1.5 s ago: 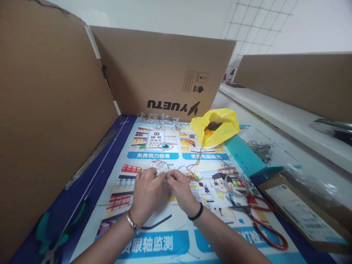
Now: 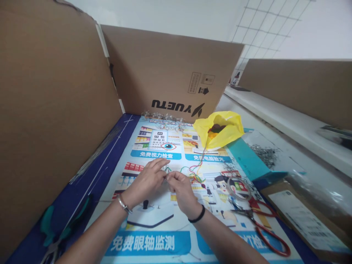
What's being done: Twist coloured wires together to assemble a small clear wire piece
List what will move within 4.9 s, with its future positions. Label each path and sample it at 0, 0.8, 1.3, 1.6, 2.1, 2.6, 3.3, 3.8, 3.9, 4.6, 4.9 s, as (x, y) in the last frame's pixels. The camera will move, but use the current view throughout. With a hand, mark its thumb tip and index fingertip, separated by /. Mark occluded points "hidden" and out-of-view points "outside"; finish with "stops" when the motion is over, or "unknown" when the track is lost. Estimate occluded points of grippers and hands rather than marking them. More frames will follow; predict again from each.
bunch of clear wire pieces: (167, 173) (165, 171) (166, 171) (167, 170) (166, 170) (166, 170) (167, 175) (168, 182) (168, 183) (167, 181) (166, 180)
right hand: (167, 177)/(168, 181) (169, 177)/(167, 176) (168, 175)/(168, 173) (168, 177)/(167, 176) (169, 176)/(165, 176) (167, 178)/(161, 179) (167, 175)/(166, 174) (168, 173)/(167, 173) (167, 174)/(166, 175) (169, 171)/(170, 170) (169, 172)/(170, 169)

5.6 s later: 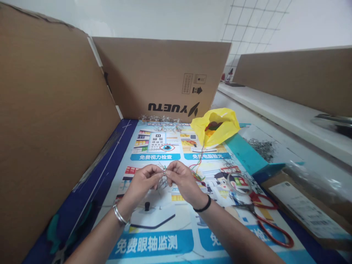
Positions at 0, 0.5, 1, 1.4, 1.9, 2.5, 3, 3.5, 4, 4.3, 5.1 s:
bunch of clear wire pieces: (163, 181) (163, 179) (165, 179) (164, 181) (166, 181) (163, 184) (162, 188) (161, 189) (162, 189) (162, 189) (163, 197)
left hand: (164, 173)/(163, 174) (161, 171)/(159, 173) (162, 178)/(163, 177) (161, 179)/(165, 182) (164, 177)/(161, 178) (162, 173)/(160, 176) (162, 175)/(159, 178) (163, 176)/(159, 178) (163, 179)/(160, 178) (161, 177)/(162, 178) (161, 179)/(165, 181)
right hand: (167, 172)/(169, 172) (165, 173)/(168, 172) (167, 173)/(169, 173) (166, 178)/(166, 178) (167, 174)/(162, 173) (165, 178)/(162, 180) (166, 182)/(161, 182) (166, 180)/(164, 179) stops

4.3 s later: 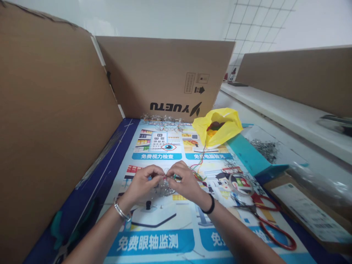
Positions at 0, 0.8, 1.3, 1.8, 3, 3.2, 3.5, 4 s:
bunch of clear wire pieces: (164, 188) (164, 196) (166, 192) (164, 193) (166, 191) (166, 191) (164, 185) (162, 181)
left hand: (163, 176)/(163, 177) (162, 179)/(167, 181) (162, 177)/(166, 181) (160, 178)/(167, 181) (163, 177)/(166, 181) (163, 177)/(166, 180) (160, 172)/(161, 175) (152, 167)/(155, 170)

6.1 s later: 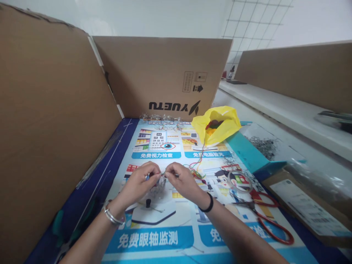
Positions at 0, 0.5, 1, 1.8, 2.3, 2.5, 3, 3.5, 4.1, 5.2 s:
left hand: (159, 174)/(157, 180) (158, 172)/(159, 177) (162, 175)/(161, 180) (161, 171)/(159, 172) (162, 172)/(159, 173) (163, 173)/(158, 172) (163, 176)/(161, 178) (162, 179)/(162, 181) (161, 176)/(160, 178) (161, 178)/(159, 179)
right hand: (167, 173)/(168, 176) (170, 178)/(170, 180) (171, 174)/(171, 177) (170, 171)/(170, 173) (168, 173)/(169, 176) (168, 174)/(168, 176) (169, 175)/(167, 175) (167, 179)/(163, 183) (165, 177)/(162, 177) (166, 179)/(164, 183)

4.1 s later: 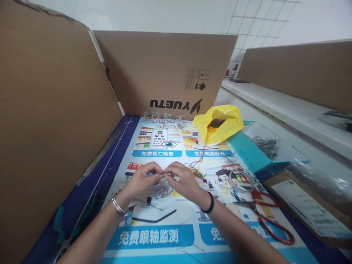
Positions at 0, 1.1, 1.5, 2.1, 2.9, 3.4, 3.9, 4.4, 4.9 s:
right hand: (166, 175)/(164, 176) (168, 177)/(165, 181) (165, 176)/(167, 180) (165, 180)/(167, 181) stops

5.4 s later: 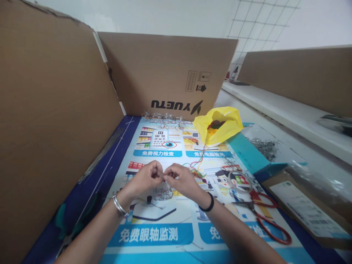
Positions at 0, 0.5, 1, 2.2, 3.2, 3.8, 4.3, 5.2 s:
bunch of clear wire pieces: (163, 191) (165, 188) (166, 187) (163, 189) (164, 184) (156, 170) (164, 175) (166, 178)
left hand: (164, 179)/(161, 175) (161, 177)/(159, 172) (154, 167)/(155, 167) (162, 176)/(165, 180) (160, 173)/(162, 175) (151, 163)/(152, 163) (158, 166)/(158, 168) (162, 167)/(161, 169)
right hand: (166, 178)/(165, 179) (169, 176)/(168, 178) (171, 176)/(171, 179) (169, 174)/(169, 175) (170, 172)/(171, 175) (196, 156)/(194, 160) (201, 174)/(200, 174) (205, 167)/(204, 166)

